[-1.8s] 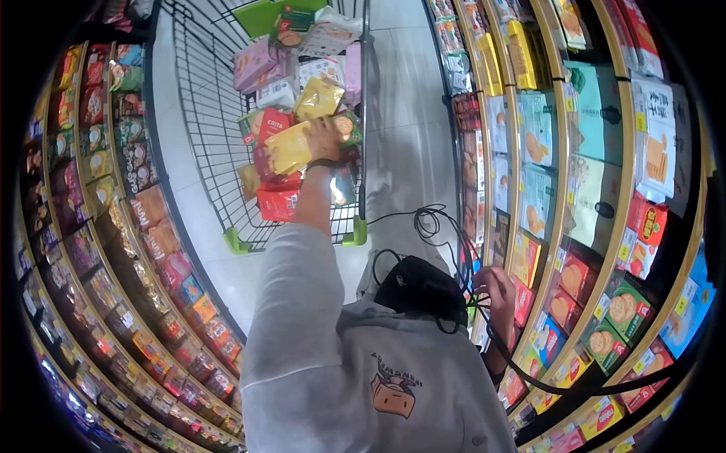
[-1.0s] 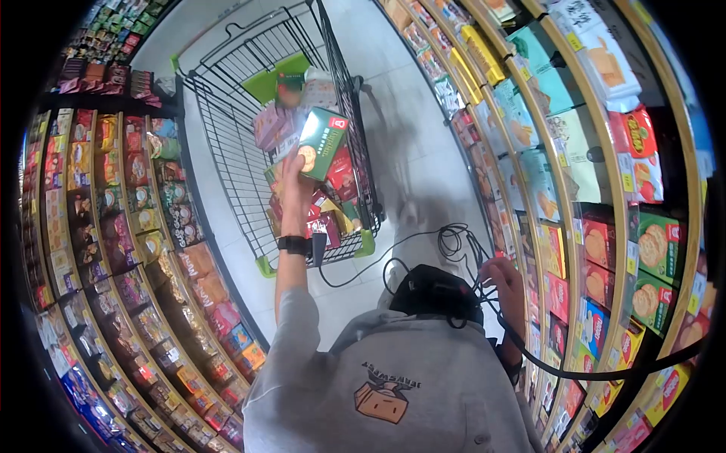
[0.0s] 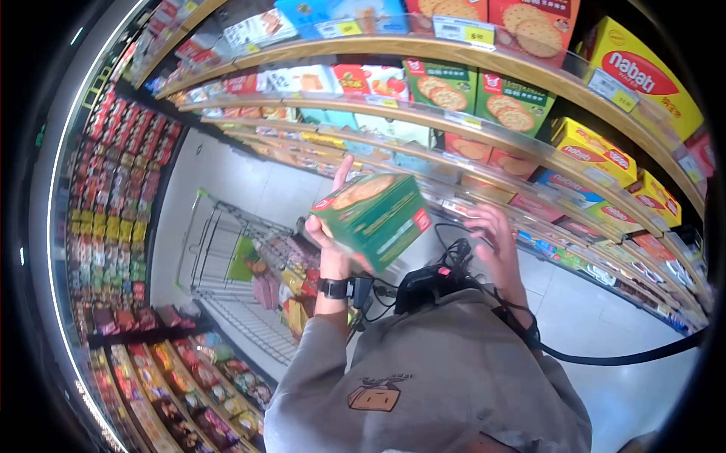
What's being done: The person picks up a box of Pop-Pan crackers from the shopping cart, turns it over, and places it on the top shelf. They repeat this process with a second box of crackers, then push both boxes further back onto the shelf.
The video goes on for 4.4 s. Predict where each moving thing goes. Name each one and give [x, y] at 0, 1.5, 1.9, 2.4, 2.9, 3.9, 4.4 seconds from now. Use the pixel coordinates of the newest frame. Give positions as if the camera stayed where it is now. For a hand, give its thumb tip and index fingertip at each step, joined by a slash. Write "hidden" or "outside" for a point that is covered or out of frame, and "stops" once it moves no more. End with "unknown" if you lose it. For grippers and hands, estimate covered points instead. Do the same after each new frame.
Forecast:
green Pop-Pan cracker box: [372, 219] [445, 221] [447, 212] [391, 178] [396, 149] hidden outside
left hand: [319, 212]/[352, 158] [412, 238]/[435, 173] [416, 227]/[427, 157] [371, 196]/[389, 135] [376, 101]/[389, 94] unknown
right hand: [473, 244]/[480, 205] [457, 202]/[458, 188] [459, 200]/[462, 184] [433, 176]/[422, 175] [409, 183]/[433, 149] [446, 184]/[426, 182] [446, 198]/[429, 195]

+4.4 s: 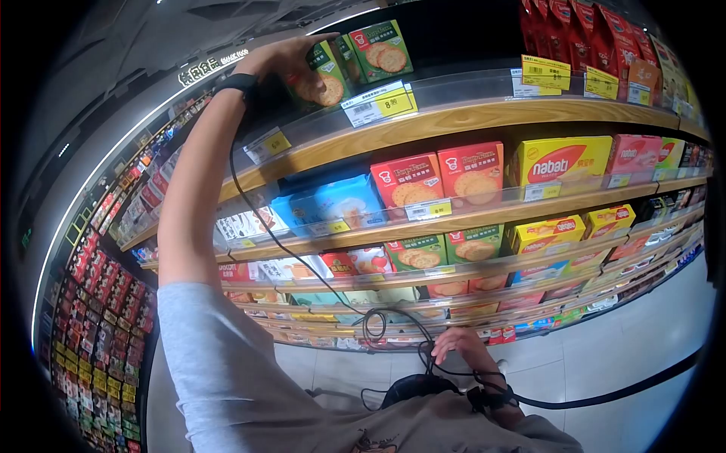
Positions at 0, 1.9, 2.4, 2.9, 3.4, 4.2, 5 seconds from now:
green Pop-Pan cracker box: hidden hidden hidden outside outside outside [290, 407]
left hand: [319, 81]/[339, 34] [217, 258]/[180, 206] [233, 444]/[224, 437] outside outside [364, 451]/outside [288, 418]/[276, 405]
right hand: [452, 338]/[438, 341] [426, 350]/[420, 356] [379, 375]/[379, 386] [356, 396]/[366, 404] [349, 403]/[360, 408] [353, 395]/[364, 399] [313, 409]/[303, 380]

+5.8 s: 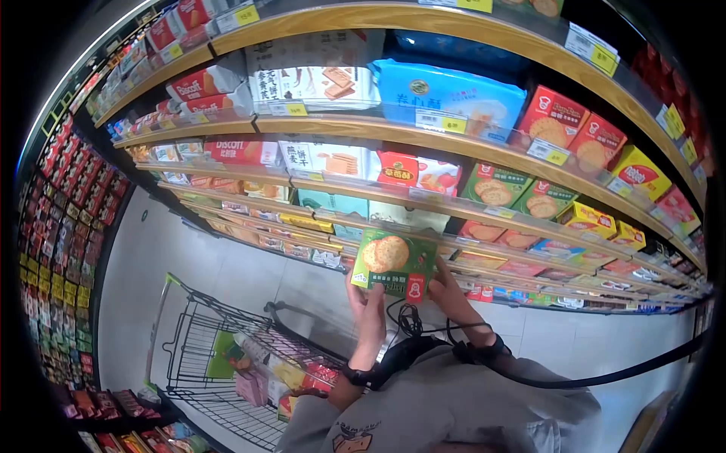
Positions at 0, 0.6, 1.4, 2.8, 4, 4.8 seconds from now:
green Pop-Pan cracker box: [394, 264] [380, 284] [374, 301] [445, 279] hidden [604, 24]
left hand: [380, 284]/[359, 266] [365, 313]/[339, 288] [344, 303]/[360, 288] [388, 262]/[404, 252] unknown
right hand: [424, 280]/[432, 247] [411, 278]/[409, 250] [406, 300]/[400, 263] [474, 286]/[469, 251] [586, 259]/[576, 249] [581, 255]/[573, 247]

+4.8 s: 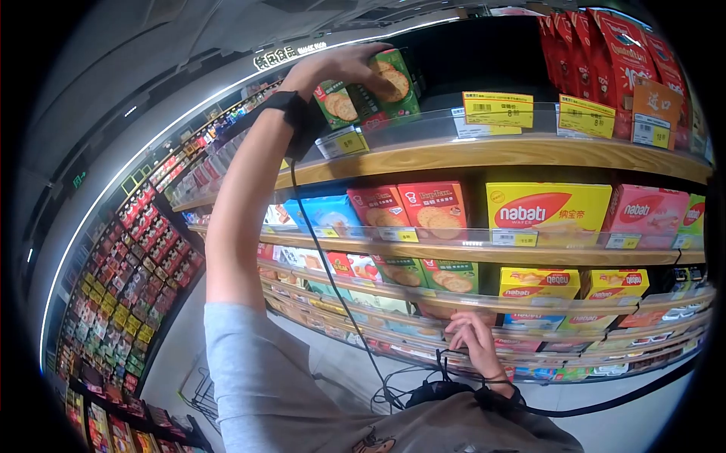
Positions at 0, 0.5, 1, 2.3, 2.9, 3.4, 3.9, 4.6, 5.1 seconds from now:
green Pop-Pan cracker box: [391, 82] [417, 90] [408, 92] [380, 85] stops
left hand: [386, 86]/[388, 45] [358, 102]/[367, 64] [453, 102]/[478, 45] [363, 89]/[382, 59] [382, 76]/[368, 55] [377, 75]/[375, 53] [371, 79]/[369, 57] [317, 76]/[310, 53] [141, 340]/[130, 321]
right hand: [462, 325]/[455, 316] [459, 332]/[454, 325] [460, 334]/[454, 327] [445, 343]/[442, 338] [447, 346]/[445, 341] [458, 348]/[456, 343] [460, 354]/[459, 349] [439, 345]/[437, 344] [362, 374]/[359, 375]

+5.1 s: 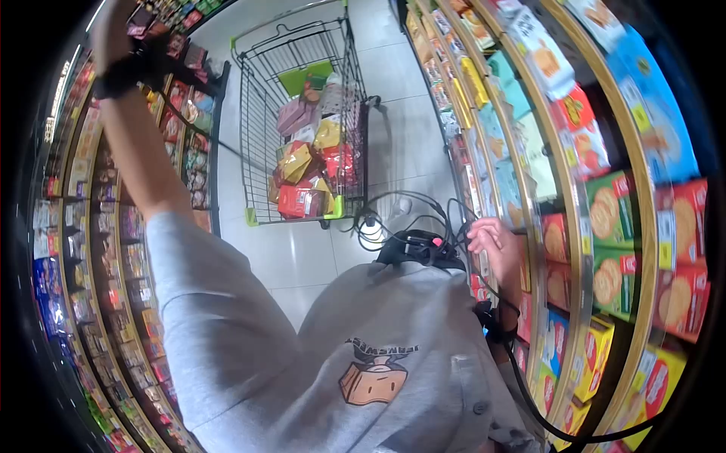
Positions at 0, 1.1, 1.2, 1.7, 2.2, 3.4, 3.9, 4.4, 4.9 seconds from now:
green Pop-Pan cracker box: hidden [282, 145] [282, 145] [288, 146] [292, 156] hidden hidden hidden hidden
yellow snack pouch: [295, 163] [303, 164] [302, 165] [312, 170] stops
red snack pack: [295, 147] [303, 151] [304, 149] [320, 165] stops
left hand: outside [295, 144]/[289, 154] [295, 140]/[291, 152] [283, 134]/[280, 142] [293, 142]/[280, 166] unknown
right hand: [480, 229]/[475, 223] [386, 157]/[387, 162] [383, 154]/[384, 160] [377, 146]/[376, 152] [381, 145]/[379, 149] [522, 296]/[514, 290] [524, 321]/[517, 314] [517, 336]/[512, 329] [521, 343]/[517, 336]

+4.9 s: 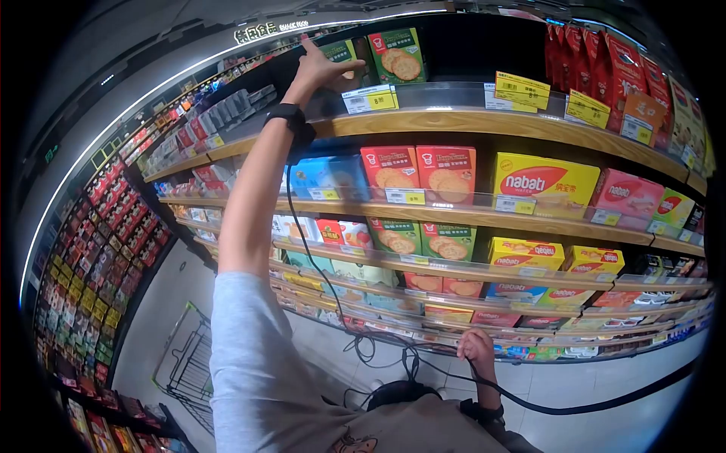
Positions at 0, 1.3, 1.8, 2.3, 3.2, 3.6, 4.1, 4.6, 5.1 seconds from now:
green Pop-Pan cracker box: [339, 63] [334, 78] stops
green Pop-Pan cracker box: [235, 382] [235, 382] [235, 382] [235, 382] [233, 377] [234, 378] [224, 381] [185, 285] [364, 11]

